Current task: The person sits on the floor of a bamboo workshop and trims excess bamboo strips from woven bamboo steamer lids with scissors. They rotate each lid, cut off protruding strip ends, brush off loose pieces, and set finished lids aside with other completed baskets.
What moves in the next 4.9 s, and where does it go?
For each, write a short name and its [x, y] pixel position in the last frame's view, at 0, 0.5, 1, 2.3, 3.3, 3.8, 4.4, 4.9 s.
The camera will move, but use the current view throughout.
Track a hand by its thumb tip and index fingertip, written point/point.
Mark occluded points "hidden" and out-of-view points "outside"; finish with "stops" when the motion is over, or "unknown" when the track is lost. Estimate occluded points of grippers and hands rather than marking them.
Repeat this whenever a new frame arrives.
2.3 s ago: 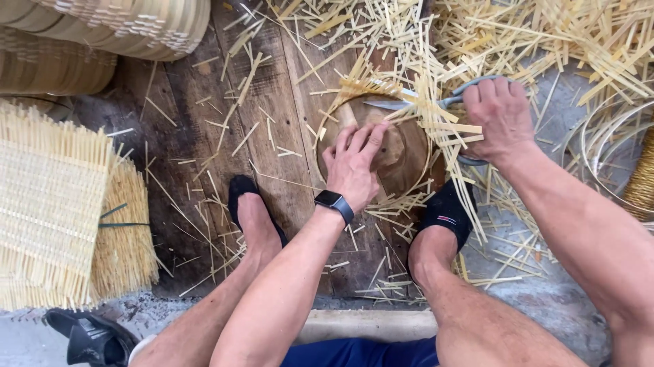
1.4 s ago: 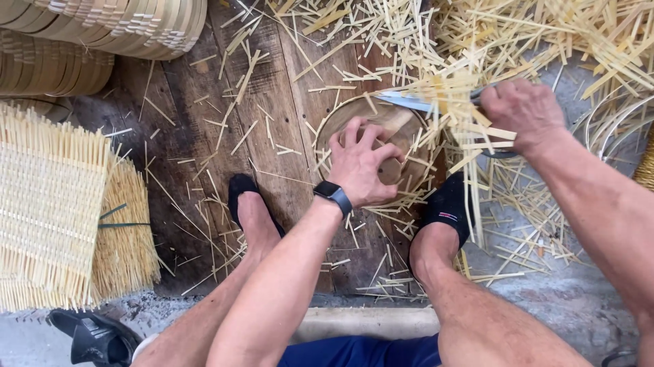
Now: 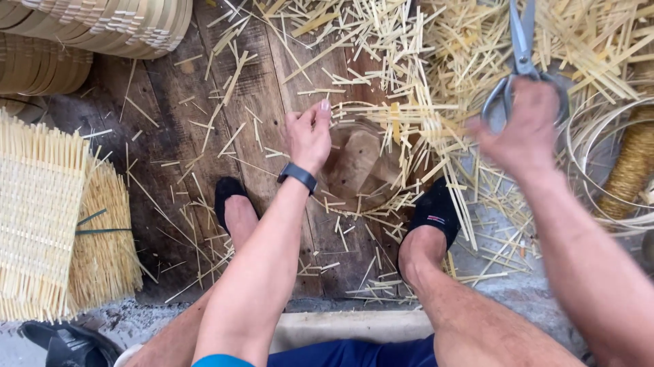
round wooden mold with handle: [358, 163] [358, 163] [358, 163] [392, 139] [478, 143] [484, 163] [393, 135] [408, 160]
round woven bamboo lid: [358, 165] [370, 165] [376, 163] [376, 114] [338, 90] hidden hidden hidden
woven bamboo mat for a lid: [31, 214] [31, 214] [31, 214] [31, 214] [31, 214] [31, 214] outside outside
left hand: [327, 104]/[318, 101] [374, 107]/[360, 105] [353, 113]/[348, 110] [342, 177]/[327, 144] [341, 158]/[351, 139] unknown
right hand: [471, 127]/[520, 91] [444, 117]/[465, 97] [453, 125]/[456, 124] [415, 149]/[428, 128] [522, 146]/[498, 126] [529, 159]/[512, 126] [449, 131]/[424, 109] [461, 143]/[467, 121]

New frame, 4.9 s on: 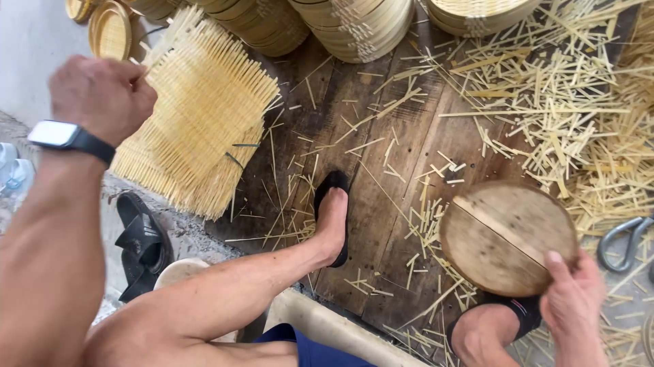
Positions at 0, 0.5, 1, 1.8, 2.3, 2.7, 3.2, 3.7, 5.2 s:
woven bamboo mat for a lid: [153, 71] [466, 205] [467, 198] [480, 209] [480, 209] [480, 209] [480, 209] [480, 209] [479, 176]
thin bamboo hoop: hidden hidden hidden outside [557, 225] [495, 193] [470, 200] [478, 205] [473, 185]
left hand: [150, 80]/[153, 76] [439, 266]/[461, 252] [408, 187]/[403, 178] [544, 169]/[553, 190] [470, 158]/[476, 174] [433, 155]/[436, 153] [418, 173]/[419, 169] [424, 182]/[422, 175] [485, 146]/[488, 144]
right hand: [549, 253]/[557, 240] [547, 231]/[530, 216] [518, 232]/[532, 225] outside outside [570, 215]/[578, 209] [532, 217]/[543, 209] [543, 222]/[554, 219] [418, 222]/[429, 194]

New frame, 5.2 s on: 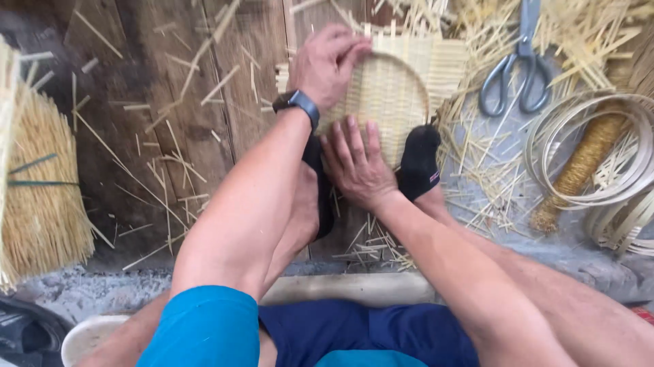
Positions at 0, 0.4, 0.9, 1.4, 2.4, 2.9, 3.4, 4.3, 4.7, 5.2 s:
large gray metal scissors: [524, 48] [524, 48] [524, 48] [524, 48] [502, 134] [435, 135] [435, 104] [428, 98] [429, 98] [437, 97]
round wooden mold with handle: hidden hidden hidden [375, 127] [379, 98] [373, 109] [376, 115] [371, 125] [374, 121] [368, 116]
woven bamboo mat for a lid: [373, 102] [372, 131] [374, 144] [381, 130] [380, 102] [371, 113] [374, 118] [367, 127] [370, 123] [364, 116]
thin bamboo hoop: [370, 110] [369, 131] [369, 142] [370, 127] [369, 104] [366, 114] [368, 119] [361, 128] [365, 124] [361, 117]
left hand: [365, 58]/[368, 53] [364, 75]/[366, 75] [376, 76]/[367, 74] [362, 194]/[379, 170] [384, 144]/[384, 79] [370, 129]/[386, 79] [369, 138]/[379, 80] [353, 148]/[392, 110] [387, 154]/[390, 110] [382, 157]/[372, 91]
right hand: [331, 174]/[328, 141] [371, 114]/[369, 90] [440, 54]/[434, 56] [504, 133]/[520, 117] [466, 156]/[481, 158] [414, 154]/[420, 173] [435, 123]/[462, 113] [451, 104]/[462, 108] [454, 105]/[464, 107] [451, 107]/[469, 106]

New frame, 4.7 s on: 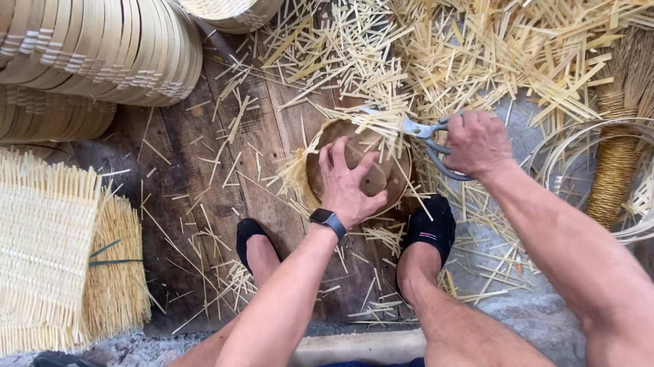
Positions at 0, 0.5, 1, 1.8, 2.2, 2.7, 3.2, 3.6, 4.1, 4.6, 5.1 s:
large gray metal scissors: [424, 131] [429, 129] [418, 127] [419, 130] [419, 131] [414, 130] [413, 133] [476, 114] stops
round wooden mold with handle: [360, 168] [352, 165] [359, 166] [364, 172] [355, 169] [356, 172] [358, 175] [366, 176] [366, 176] [369, 180] [368, 162]
woven bamboo mat for a lid: [358, 170] [350, 165] [357, 166] [362, 172] [354, 169] [355, 172] [358, 175] [357, 177] [371, 177] [369, 180] [368, 164]
thin bamboo hoop: [358, 170] [351, 165] [358, 166] [362, 172] [354, 169] [355, 172] [358, 175] [357, 177] [371, 177] [369, 180] [368, 164]
left hand: [383, 193]/[376, 155] [379, 196]/[355, 142] [367, 186]/[344, 135] [356, 197]/[379, 154] [388, 195]/[379, 170] [377, 205]/[375, 190] [364, 191]/[371, 142] [351, 168]/[345, 138] [373, 125]/[363, 125] [323, 172]/[319, 168] [333, 190]/[332, 188]
right hand: [455, 132]/[466, 132] [450, 134]/[469, 131] [443, 132]/[461, 125] [439, 151]/[459, 125] [442, 142]/[461, 125] [433, 141]/[453, 128] [436, 143]/[454, 131] [472, 143]/[501, 136] [411, 156]/[416, 154] [417, 176]/[420, 172] [409, 182]/[406, 183]

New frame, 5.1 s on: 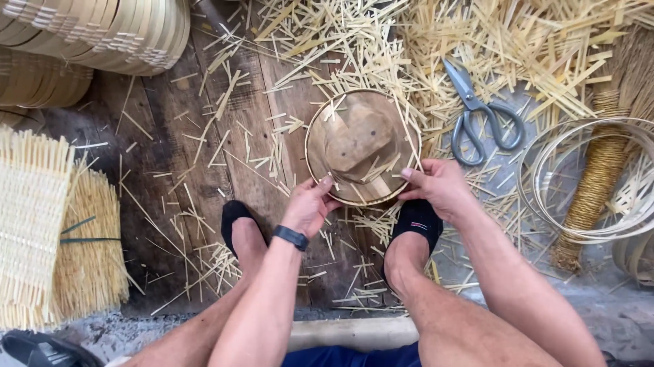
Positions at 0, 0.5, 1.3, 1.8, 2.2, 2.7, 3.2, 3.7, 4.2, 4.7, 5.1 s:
round wooden mold with handle: [363, 146] [370, 155] [427, 199] [488, 140] [499, 147] [511, 148] [518, 154] [514, 143] [429, 126] [364, 151] hidden
woven bamboo mat for a lid: [363, 148] [362, 147] [354, 175] [342, 149] [290, 24] outside outside hidden hidden hidden hidden
thin bamboo hoop: [363, 148] [362, 148] [354, 175] [342, 149] [281, 26] outside hidden hidden hidden hidden hidden
woven bamboo mat for a lid: [29, 224] [29, 224] [29, 224] [29, 224] [29, 224] [29, 224] [29, 224] [29, 224] outside outside [334, 173]
left hand: [325, 174]/[323, 171] [330, 185]/[327, 175] [307, 150]/[312, 153] [400, 173]/[381, 139] [266, 124]/[281, 105] outside outside [288, 58]/[273, 43] [103, 232]/[51, 222] [127, 235]/[97, 202] [349, 221]/[362, 202]
right hand: [403, 168]/[400, 169] [408, 164]/[418, 155] [458, 179]/[433, 179] [472, 137]/[527, 117] [486, 137]/[547, 114] [496, 140]/[560, 116] [500, 146]/[567, 122] [503, 139]/[570, 116] [474, 114]/[456, 96] [406, 136]/[414, 130] [458, 136]/[432, 135]

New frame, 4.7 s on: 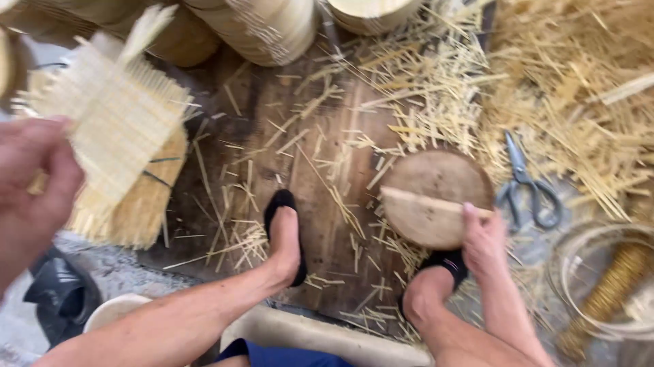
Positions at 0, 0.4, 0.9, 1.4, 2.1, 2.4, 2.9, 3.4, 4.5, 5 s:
woven bamboo mat for a lid: [118, 66] [436, 197] [443, 192] [460, 193] [513, 258] stops
thin bamboo hoop: hidden hidden hidden hidden outside outside outside outside [555, 324] [528, 224]
left hand: [250, 169]/[250, 134] [400, 251]/[421, 238] [374, 185]/[367, 175] [378, 180]/[371, 166] [398, 169]/[370, 141] [424, 190]/[401, 160] [540, 294]/[541, 261] outside [508, 194]/[489, 224] [447, 157]/[451, 181]
right hand: [468, 206]/[469, 206] [515, 222]/[490, 214] [475, 219]/[482, 209] [553, 253]/[591, 253] outside outside outside outside outside outside/[614, 246]

